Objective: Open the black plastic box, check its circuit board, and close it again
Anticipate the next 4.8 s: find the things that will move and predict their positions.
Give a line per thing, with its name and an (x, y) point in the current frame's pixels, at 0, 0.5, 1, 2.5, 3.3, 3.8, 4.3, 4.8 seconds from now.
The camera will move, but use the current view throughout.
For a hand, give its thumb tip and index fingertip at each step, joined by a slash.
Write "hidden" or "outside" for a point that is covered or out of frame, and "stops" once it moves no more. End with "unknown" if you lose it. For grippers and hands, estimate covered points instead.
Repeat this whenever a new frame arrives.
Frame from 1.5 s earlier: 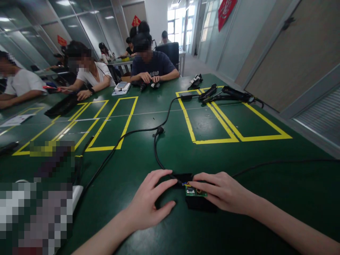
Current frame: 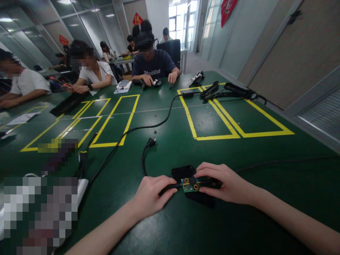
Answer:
green circuit board with black power cord: (191, 184) (190, 182) (185, 174) (183, 174) (183, 174) (182, 173) (182, 171) (182, 170)
black plastic box base: (201, 199) (200, 198) (188, 189) (190, 193) (189, 192) (185, 187) stops
left hand: (176, 190)/(177, 185) (174, 185)/(177, 182) (170, 178)/(173, 176) (167, 175)/(170, 174) (167, 175)/(171, 175) (166, 175)/(171, 175) (164, 174)/(169, 171) (163, 172)/(167, 170)
right hand: (200, 188)/(194, 180) (202, 208)/(204, 196) (198, 197)/(193, 186) (198, 190)/(191, 169) (202, 203)/(189, 187) (197, 193)/(192, 185) (197, 191)/(188, 179) (202, 169)/(200, 170)

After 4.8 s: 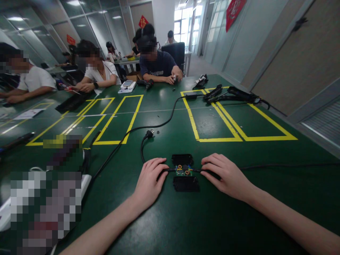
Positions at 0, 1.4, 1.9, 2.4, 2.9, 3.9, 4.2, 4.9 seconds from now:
green circuit board with black power cord: (184, 170) (187, 179) (186, 183) (186, 182) (186, 181) (185, 180) (185, 180) (186, 183)
black plastic box lid: (182, 159) (182, 159) (182, 159) (182, 159) (182, 159) (182, 159) (182, 159) (184, 168)
left hand: (165, 172)/(169, 170) (168, 176)/(170, 179) (166, 182)/(169, 184) (168, 183)/(170, 185) (170, 183)/(173, 182) (172, 180)/(177, 178) (172, 181)/(178, 178) (174, 189)/(179, 170)
right hand: (203, 170)/(201, 172) (209, 174)/(205, 177) (207, 179)/(203, 182) (204, 179)/(204, 183) (204, 180)/(197, 179) (201, 182)/(201, 188) (200, 183)/(200, 188) (200, 175)/(189, 171)

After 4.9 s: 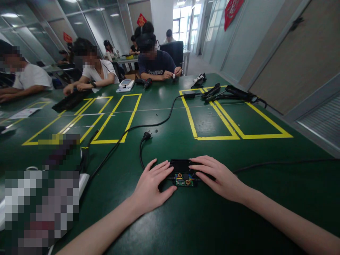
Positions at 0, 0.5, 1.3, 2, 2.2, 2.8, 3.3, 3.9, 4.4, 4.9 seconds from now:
black plastic box lid: (181, 166) (182, 167) (184, 167) (183, 167) (183, 166) (183, 167) (184, 170) (185, 172) (185, 178) (184, 178)
left hand: (173, 187)/(177, 168) (172, 186)/(176, 168) (172, 186)/(178, 172) (171, 186)/(174, 162) (171, 186)/(174, 163) (170, 186)/(173, 163) (170, 186)/(173, 163) (171, 185)/(174, 168) (172, 187)/(174, 178) (176, 188)/(176, 182)
right hand: (197, 173)/(187, 169) (200, 171)/(190, 168) (197, 173)/(193, 174) (197, 169)/(196, 174) (197, 169)/(195, 174) (197, 169)/(193, 172) (196, 171)/(193, 171) (197, 173)/(191, 169) (196, 184)/(191, 179) (193, 184)/(189, 184)

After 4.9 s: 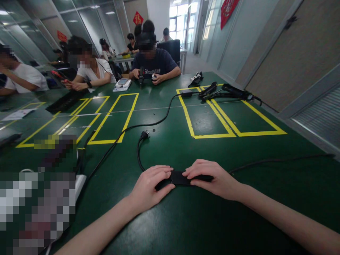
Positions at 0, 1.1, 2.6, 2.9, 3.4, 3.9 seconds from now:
black plastic box base: (182, 183) (187, 184) (188, 183) (187, 181) (185, 181) (258, 125)
black plastic box lid: (181, 176) (186, 177) (188, 177) (187, 174) (185, 173) (260, 119)
left hand: (174, 186)/(173, 181) (186, 189)/(177, 176) (188, 187)/(183, 172) (187, 185)/(180, 173) (185, 183)/(184, 167) (179, 182)/(185, 172)
right hand: (190, 182)/(186, 182) (191, 180)/(184, 172) (192, 183)/(187, 173) (191, 183)/(187, 172) (194, 181)/(182, 171) (253, 119)/(254, 117)

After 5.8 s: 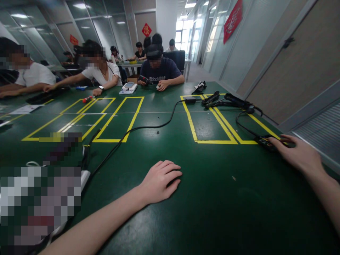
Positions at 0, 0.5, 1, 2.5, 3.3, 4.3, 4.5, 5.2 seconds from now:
green circuit board with black power cord: hidden hidden hidden (201, 183) (190, 179) (185, 169) stops
black plastic box base: hidden (255, 145) hidden (202, 197) (215, 201) (200, 200) (190, 188) (185, 186)
left hand: (179, 179)/(182, 176) (179, 180)/(182, 178) (180, 180)/(183, 178) (184, 186)/(188, 177) (181, 180)/(173, 183) (174, 168)/(171, 170) stops

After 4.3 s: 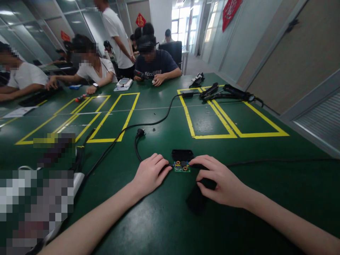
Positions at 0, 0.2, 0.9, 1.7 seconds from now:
black plastic box base: (198, 198) (187, 186) (182, 184) (185, 179)
left hand: (170, 166)/(168, 168) (171, 166)/(168, 168) (170, 167)/(168, 168) (175, 175)/(174, 158)
right hand: (200, 180)/(202, 185) (198, 180)/(201, 183) (199, 190)/(191, 194) (196, 175)/(187, 164)

